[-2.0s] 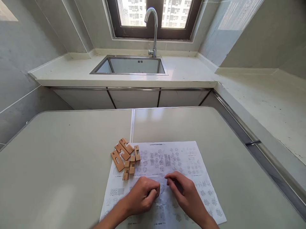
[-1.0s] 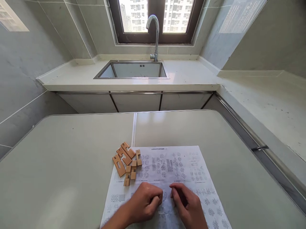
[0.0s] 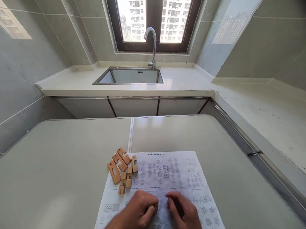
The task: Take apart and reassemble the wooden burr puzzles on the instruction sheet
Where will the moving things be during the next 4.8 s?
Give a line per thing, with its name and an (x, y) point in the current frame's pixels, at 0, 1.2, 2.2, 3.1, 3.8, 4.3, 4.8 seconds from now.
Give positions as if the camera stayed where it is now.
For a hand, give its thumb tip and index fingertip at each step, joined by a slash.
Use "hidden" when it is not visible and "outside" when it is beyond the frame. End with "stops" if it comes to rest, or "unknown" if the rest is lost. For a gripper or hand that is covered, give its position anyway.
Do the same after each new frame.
left hand: (154, 212)/(149, 217) (154, 212)/(151, 217) (116, 165)/(119, 160) (125, 168)/(124, 155) (125, 168)/(122, 157) (126, 168)/(119, 155) (128, 167)/(119, 153)
right hand: (169, 199)/(165, 200) (169, 200)/(165, 200) (168, 187)/(165, 189) (166, 181)/(163, 183) stops

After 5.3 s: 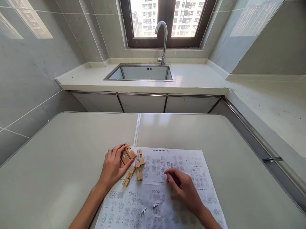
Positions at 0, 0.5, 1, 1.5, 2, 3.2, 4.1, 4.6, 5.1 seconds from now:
flat brown wooden piece with closed slot: (121, 163) (118, 168) (113, 175) (138, 181) (160, 186) hidden (155, 181) (159, 180) (162, 184)
flat brown wooden piece with side notch: (125, 158) (123, 158) (120, 170) (170, 189) (168, 183) (173, 175) (170, 175) stops
flat brown wooden piece with side notch: (130, 151) (128, 152) (127, 161) (178, 181) (175, 180) (182, 169) (185, 163) (174, 181) (169, 184)
left hand: (133, 159)/(128, 146) (130, 160)/(127, 145) (127, 172)/(123, 151) (179, 200)/(180, 173) (176, 205)/(171, 167) (168, 184)/(172, 167) (160, 192)/(163, 167) (166, 198)/(159, 166) (168, 204)/(161, 170)
right hand: (168, 175)/(164, 177) (168, 175)/(164, 177) (167, 175)/(164, 178) (177, 174)/(166, 164) (173, 176)/(164, 170) (179, 168)/(173, 159) (185, 162)/(178, 163) (173, 177)/(174, 186) (170, 182)/(174, 190)

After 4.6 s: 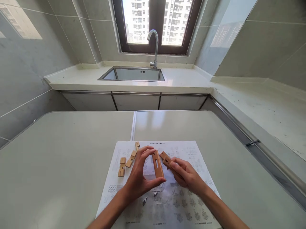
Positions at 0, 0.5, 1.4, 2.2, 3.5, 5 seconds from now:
flat brown wooden piece with closed slot: (157, 165) (161, 167) (159, 163) (159, 163) (163, 170) (152, 155)
flat brown wooden piece with side notch: (172, 165) (168, 168) (165, 168) (160, 165) (159, 166) (149, 155)
left hand: (166, 181)/(157, 152) (167, 185)/(160, 154) (161, 175)/(158, 153) (160, 176)/(160, 152) (165, 191)/(164, 153) (148, 151)/(157, 152)
right hand: (170, 162)/(172, 171) (169, 166)/(172, 175) (170, 161)/(167, 178) (168, 167)/(166, 178) (164, 174)/(167, 184) (171, 160)/(172, 164)

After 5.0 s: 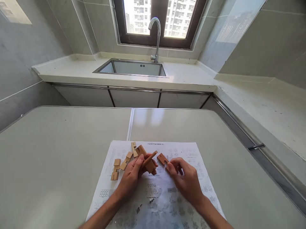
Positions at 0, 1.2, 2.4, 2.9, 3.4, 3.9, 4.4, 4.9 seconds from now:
flat brown wooden piece with closed slot: (149, 159) (156, 170) (154, 174) (162, 181) (161, 178) (162, 174) (164, 154) (188, 143)
flat brown wooden piece with side notch: (164, 161) (169, 164) (163, 176) (154, 179) (150, 179) (152, 177) (169, 150) (191, 142)
flat brown wooden piece with side notch: (146, 159) (151, 168) (153, 172) (154, 173) (156, 172) (157, 173) (166, 157) (187, 143)
left hand: (144, 154)/(155, 155) (153, 161)/(156, 169) (155, 162)/(158, 174) (154, 161)/(155, 171) (148, 157)/(159, 154) (162, 182)/(159, 158) (160, 170)/(157, 149) (158, 172)/(163, 170)
right hand: (170, 164)/(170, 168) (175, 157)/(166, 164) (170, 165)/(162, 168) (164, 170)/(161, 170) (164, 168)/(163, 168) (165, 167)/(162, 171) (177, 154)/(173, 156) (193, 147)/(194, 149)

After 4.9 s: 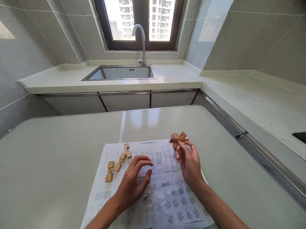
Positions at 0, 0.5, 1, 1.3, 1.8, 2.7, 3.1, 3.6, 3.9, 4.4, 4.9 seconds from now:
light wooden notched bar: (110, 172) (117, 167) (117, 166) (121, 164) (142, 173) (140, 172) (142, 176) (145, 179) stops
light wooden notched bar: (120, 162) (120, 162) (124, 158) (126, 157) (151, 167) (147, 164) stops
light wooden notched bar: (128, 150) (128, 150) (128, 150) (131, 153) (154, 162) (155, 160) (145, 175) stops
left hand: (149, 170)/(153, 167) (125, 167)/(126, 155) (128, 171)/(126, 146) (133, 166)/(134, 145) (151, 185)/(153, 154) (145, 185)/(142, 161) (147, 191)/(144, 165) (149, 192)/(146, 168) stops
right hand: (181, 142)/(183, 145) (188, 140)/(185, 141) (178, 148)/(177, 142) (166, 155)/(165, 149) (157, 171)/(155, 161) (159, 166)/(157, 160) (151, 180)/(149, 173) (149, 181)/(150, 175) (150, 179)/(150, 174) stops

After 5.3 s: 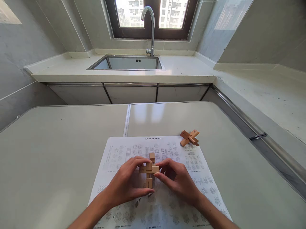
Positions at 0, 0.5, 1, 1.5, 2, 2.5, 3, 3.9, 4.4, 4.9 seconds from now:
light wooden notched bar: (149, 175) (143, 164) (143, 162) (142, 162) (142, 163) (142, 165) (146, 173) (149, 175) (149, 175) (174, 146)
light wooden notched bar: (152, 160) (152, 160) (153, 164) (157, 163) (158, 167) (154, 165) (152, 172) (150, 175) (149, 178) (173, 149)
light wooden notched bar: (149, 170) (143, 160) (142, 158) (142, 158) (142, 158) (141, 160) (145, 168) (147, 171) (149, 174) (174, 144)
left hand: (151, 191)/(150, 163) (148, 175)/(142, 155) (148, 172)/(141, 153) (148, 172)/(141, 152) (148, 172)/(141, 153) (148, 173)/(142, 154) (148, 180)/(147, 161) (152, 185)/(151, 162) (150, 188)/(154, 161) (151, 180)/(150, 158)
right hand: (155, 174)/(156, 170) (157, 172)/(156, 164) (157, 174)/(153, 168) (156, 174)/(158, 160) (159, 167)/(160, 161) (161, 166)/(160, 165) (154, 178)/(155, 175) (156, 180)/(153, 173) (156, 175)/(155, 180) (174, 147)/(173, 155)

